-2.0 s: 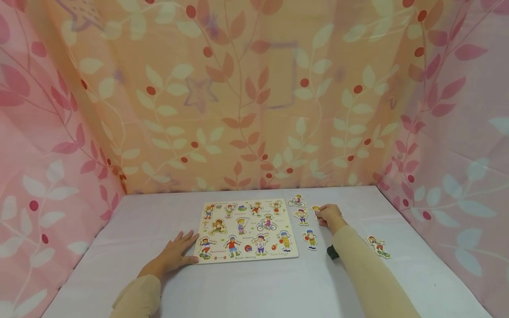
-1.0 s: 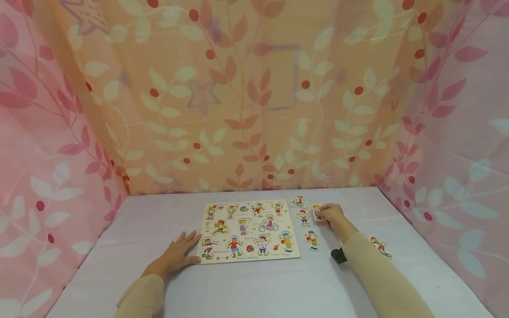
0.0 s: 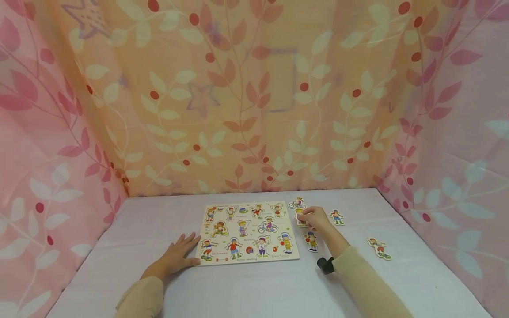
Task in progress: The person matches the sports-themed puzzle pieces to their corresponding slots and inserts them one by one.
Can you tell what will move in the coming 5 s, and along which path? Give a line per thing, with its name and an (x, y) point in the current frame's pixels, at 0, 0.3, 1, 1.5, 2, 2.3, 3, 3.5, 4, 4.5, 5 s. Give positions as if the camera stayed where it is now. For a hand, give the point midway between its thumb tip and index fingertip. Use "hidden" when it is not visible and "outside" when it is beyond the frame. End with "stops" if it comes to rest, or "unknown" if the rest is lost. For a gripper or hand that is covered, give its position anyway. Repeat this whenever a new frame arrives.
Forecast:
jump-rope girl puzzle piece: (301, 217) (294, 218) (281, 219) (272, 221) (260, 222) (254, 224) (245, 228) stops
right hand: (300, 218) (292, 218) (278, 219) (270, 221) (258, 223) (251, 225) (242, 229) (242, 231) (243, 228) (267, 203) (288, 193)

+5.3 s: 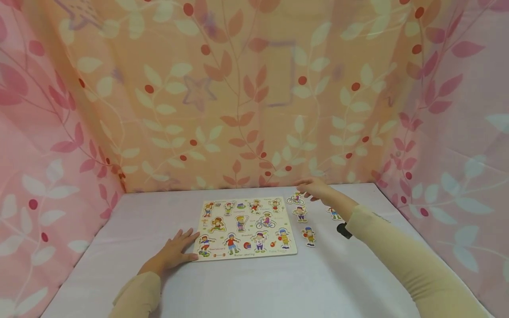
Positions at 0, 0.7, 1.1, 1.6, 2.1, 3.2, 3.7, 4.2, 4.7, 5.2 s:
right hand: (295, 186) (317, 186) (315, 189) (305, 195) (299, 196) (296, 201) (298, 198) (301, 199) stops

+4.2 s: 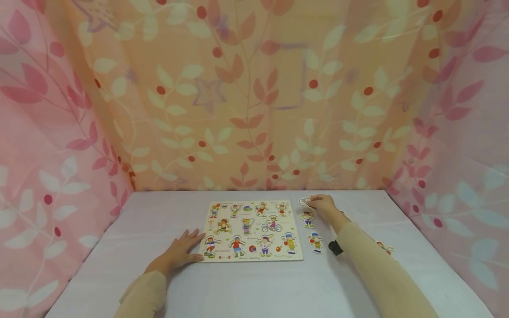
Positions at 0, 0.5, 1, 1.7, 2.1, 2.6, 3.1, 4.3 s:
cyclist puzzle piece: (309, 202) (310, 204) (306, 206) (293, 209) (284, 214) (276, 221) (272, 225) (272, 225)
right hand: (308, 204) (309, 205) (306, 207) (293, 211) (284, 215) (275, 220) (270, 224) (270, 228)

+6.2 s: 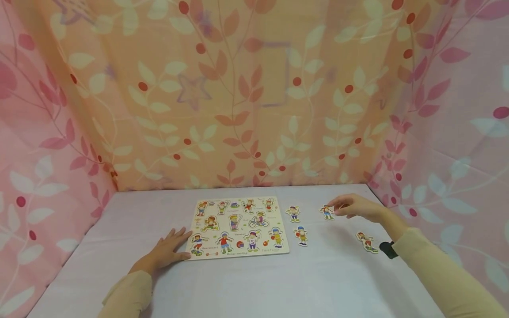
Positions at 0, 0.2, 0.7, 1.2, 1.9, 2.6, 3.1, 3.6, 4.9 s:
skateboarder puzzle piece: (367, 242) (367, 242) (367, 242) (367, 242) (366, 242) (367, 242) (362, 237) (351, 232) (315, 230)
right hand: (331, 210) (339, 211) (354, 222) (364, 236) (366, 241) (365, 241) (361, 235) (350, 230) (315, 230)

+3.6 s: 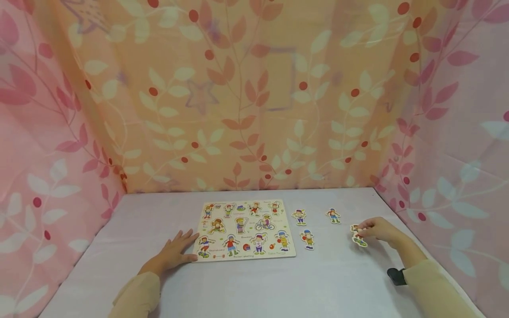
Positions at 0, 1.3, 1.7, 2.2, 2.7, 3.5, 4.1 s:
skateboarder puzzle piece: (359, 236) (322, 233) (312, 233) (300, 232) (287, 233) (274, 236) (263, 239)
right hand: (358, 234) (321, 233) (311, 232) (299, 231) (287, 230) (273, 233) (264, 237)

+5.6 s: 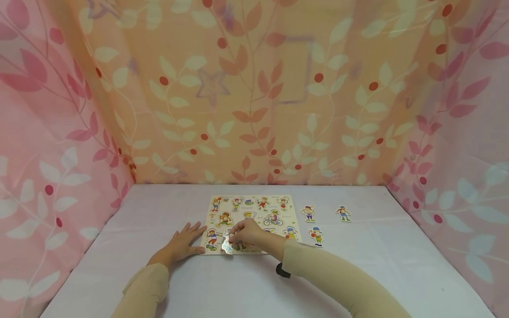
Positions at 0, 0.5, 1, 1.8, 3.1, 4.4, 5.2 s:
skateboarder puzzle piece: (227, 241) (220, 242) (211, 240) stops
right hand: (228, 240) (217, 239) (209, 240) (216, 237) (283, 209) (332, 200) (346, 206)

